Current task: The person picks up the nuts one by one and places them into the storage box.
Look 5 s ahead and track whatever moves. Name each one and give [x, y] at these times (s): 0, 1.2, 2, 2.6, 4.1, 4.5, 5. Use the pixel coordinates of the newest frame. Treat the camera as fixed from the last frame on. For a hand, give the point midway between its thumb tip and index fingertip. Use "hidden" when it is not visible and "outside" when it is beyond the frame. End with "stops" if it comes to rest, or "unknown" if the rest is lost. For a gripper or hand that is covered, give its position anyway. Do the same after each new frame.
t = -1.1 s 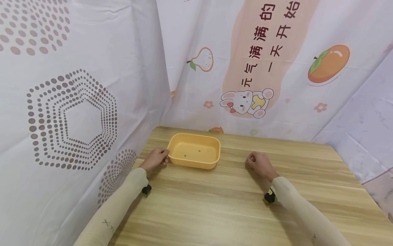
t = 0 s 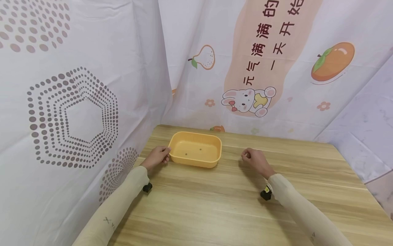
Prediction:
small metal nut: [242, 156] [232, 155] [226, 155] [222, 155] [219, 155] hidden hidden
right hand: [242, 157] [231, 156] [225, 157] [221, 157] [218, 158] [220, 158] [227, 158]

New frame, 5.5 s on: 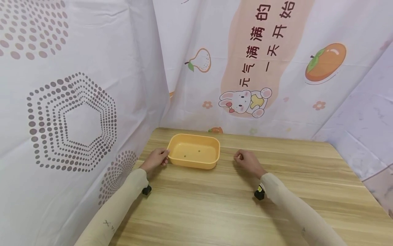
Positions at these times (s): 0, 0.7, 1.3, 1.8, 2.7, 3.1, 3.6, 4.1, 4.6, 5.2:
right hand: [234, 160] [242, 160] [248, 160] [251, 160] [252, 164] [253, 164] [255, 164] [255, 165] [254, 164] [251, 162]

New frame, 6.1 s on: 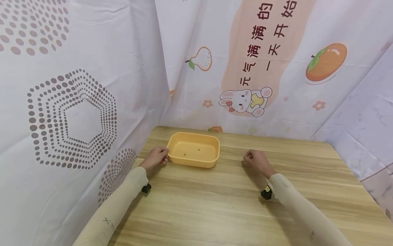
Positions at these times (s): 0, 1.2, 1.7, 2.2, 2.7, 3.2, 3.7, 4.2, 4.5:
small metal nut: [244, 157] [237, 156] [234, 156] [230, 156] [228, 156] [224, 155] [220, 155] stops
right hand: [245, 159] [237, 158] [234, 158] [230, 158] [227, 158] [223, 157] [220, 157] [217, 157] [216, 157]

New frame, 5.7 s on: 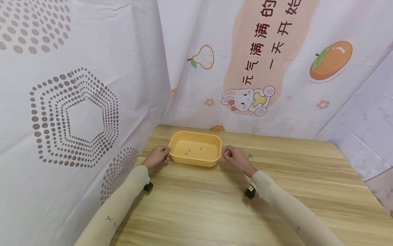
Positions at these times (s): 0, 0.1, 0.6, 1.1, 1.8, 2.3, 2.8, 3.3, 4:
right hand: [221, 155] [223, 155] [229, 156] [236, 157] [244, 158] [248, 159] [251, 159] stops

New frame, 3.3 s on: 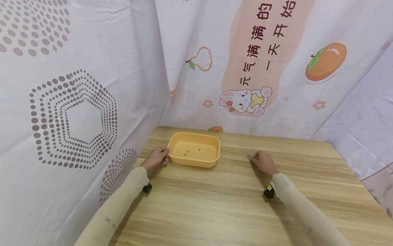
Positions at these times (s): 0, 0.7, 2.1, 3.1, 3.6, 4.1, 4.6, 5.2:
small metal nut: hidden [250, 158] [250, 158] [242, 156] [240, 156] [238, 156] [235, 156] [231, 157]
right hand: [251, 161] [250, 161] [250, 158] [243, 157] [240, 157] [238, 158] [235, 158] [231, 158]

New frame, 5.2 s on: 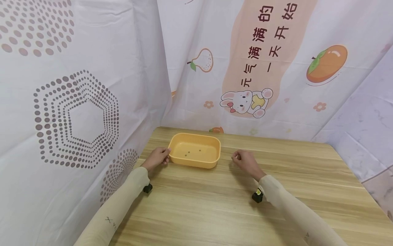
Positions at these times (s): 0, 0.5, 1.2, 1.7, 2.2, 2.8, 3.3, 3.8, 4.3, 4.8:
small metal nut: [232, 158] [229, 157] [224, 157] [221, 158] [219, 156] [218, 155] [189, 155] stops
right hand: [232, 159] [228, 159] [223, 159] [220, 159] [218, 158] [217, 158] [220, 158] [231, 159] [238, 161] [240, 163]

